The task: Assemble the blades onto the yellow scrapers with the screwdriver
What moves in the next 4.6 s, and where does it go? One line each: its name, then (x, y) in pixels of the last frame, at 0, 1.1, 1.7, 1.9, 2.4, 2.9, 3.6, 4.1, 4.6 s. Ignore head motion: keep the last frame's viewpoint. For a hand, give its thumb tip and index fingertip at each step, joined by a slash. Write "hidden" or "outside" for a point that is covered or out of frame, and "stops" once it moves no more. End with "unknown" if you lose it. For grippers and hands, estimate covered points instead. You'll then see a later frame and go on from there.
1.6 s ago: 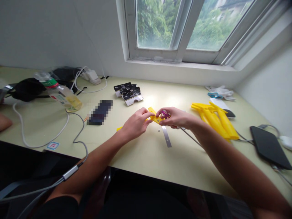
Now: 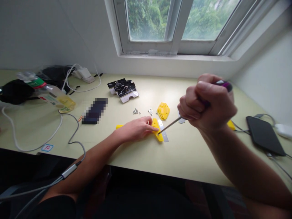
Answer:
purple-handled screwdriver: (187, 113) (184, 110) (182, 98) (193, 92) (178, 104) (181, 123) (179, 123) (161, 111) (162, 113)
yellow scraper handle: (153, 127) (150, 125) (151, 123) (151, 122) (151, 118) (148, 113) (145, 113) (144, 112) (123, 97)
left hand: (153, 132)/(159, 132) (153, 129)/(158, 129) (154, 128)/(156, 128) (154, 129)/(155, 128) (150, 122)/(157, 118) (149, 118)/(154, 113) (147, 117)/(152, 111) (145, 116)/(150, 112) (125, 99)/(127, 93)
right hand: (196, 82)/(211, 97) (188, 110)/(184, 96) (186, 86)/(184, 74) (204, 71)/(217, 48) (169, 107)/(169, 104) (155, 118)/(156, 112) (153, 117)/(152, 115) (154, 112)/(154, 115) (144, 111)/(142, 113)

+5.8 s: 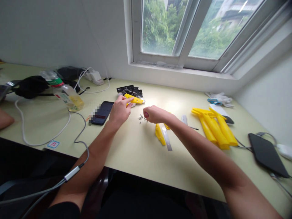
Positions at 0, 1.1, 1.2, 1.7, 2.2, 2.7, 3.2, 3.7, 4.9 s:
purple-handled screwdriver: (170, 120) (208, 139) (206, 139) (212, 136) (222, 140) (226, 150) (209, 140) (234, 165) (260, 164)
yellow scraper handle: (130, 100) (134, 103) (135, 103) (136, 104) (137, 103) (138, 104) (138, 104) (139, 105) (140, 106)
yellow clamp plate: (160, 135) (160, 135) (159, 136) (160, 121) (169, 122) (167, 120) stops
steel scraper blade: (167, 139) (167, 139) (167, 139) (167, 139) (167, 139) (167, 139) (167, 139) (167, 140) (193, 139)
left hand: (132, 103)/(134, 98) (135, 106)/(137, 100) (136, 106)/(138, 101) (136, 107)/(138, 102) (138, 107)/(140, 102) (138, 107)/(140, 102) (138, 107)/(140, 103) (139, 108)/(141, 103) (140, 109)/(142, 105)
right hand: (150, 118)/(146, 118) (168, 147)/(155, 132) (166, 147)/(155, 133) (170, 122)/(170, 125) (176, 125)/(175, 128) (172, 147)/(161, 143) (166, 136)/(159, 133) (176, 157)/(166, 143) (203, 146)/(193, 142)

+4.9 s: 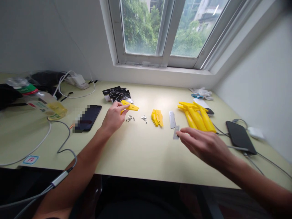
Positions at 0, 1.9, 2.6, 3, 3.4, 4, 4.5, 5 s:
purple-handled screwdriver: (230, 147) (224, 111) (225, 121) (222, 111) (190, 105) (159, 100) (162, 100) (164, 100)
left hand: (127, 110)/(130, 105) (139, 179)/(142, 185) (131, 165)/(138, 159) (151, 133)/(160, 129) (137, 104)/(138, 105) (139, 87)/(141, 86) (171, 76)/(186, 43) unknown
right hand: (186, 138)/(178, 136) (212, 108)/(211, 106) (215, 125)/(215, 120) (212, 109)/(212, 111) (149, 93)/(145, 91) (140, 96)/(139, 95) (167, 68)/(153, 47) unknown

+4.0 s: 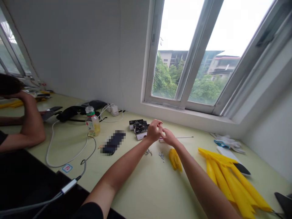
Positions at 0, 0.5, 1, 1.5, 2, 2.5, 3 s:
purple-handled screwdriver: (177, 138) (180, 139) (183, 139) hidden hidden hidden hidden
left hand: (161, 124)/(163, 123) (192, 130)/(200, 111) unknown
right hand: (160, 131)/(159, 129) (188, 121)/(178, 107) unknown

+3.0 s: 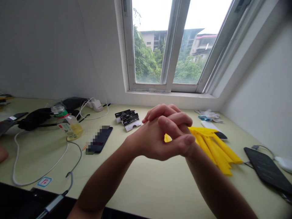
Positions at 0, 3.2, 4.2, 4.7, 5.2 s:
plastic drink bottle: (68, 123) hidden (78, 120) (75, 120) (75, 120)

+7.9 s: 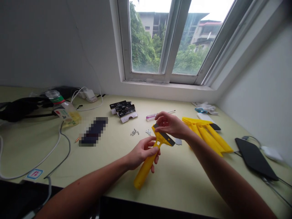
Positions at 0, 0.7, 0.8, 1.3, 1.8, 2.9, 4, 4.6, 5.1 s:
yellow scraper handle: (150, 158) (141, 168) (140, 166) (139, 166) (126, 141) (132, 153) (135, 153) (134, 154) (134, 155)
steel scraper blade: (166, 136) (154, 141) (153, 138) (153, 139) (130, 117) (145, 130) (140, 127) (143, 125) (145, 127)
yellow clamp plate: hidden hidden hidden hidden hidden (164, 118) (150, 132) (146, 132) (147, 133)
left hand: (160, 148)/(162, 143) (154, 138)/(154, 147) (153, 137)/(152, 146) (154, 136)/(152, 144) (131, 116)/(130, 123) (145, 128)/(143, 134) (142, 132)/(144, 137) (146, 130)/(145, 136) (150, 134)/(146, 139)
right hand: (156, 131)/(156, 122) (148, 132)/(149, 131) (149, 133)/(148, 132) (151, 132)/(152, 136) (154, 128)/(152, 129) (163, 121)/(164, 121) (150, 129)/(148, 129) (146, 130)/(147, 130) (149, 129)/(150, 133)

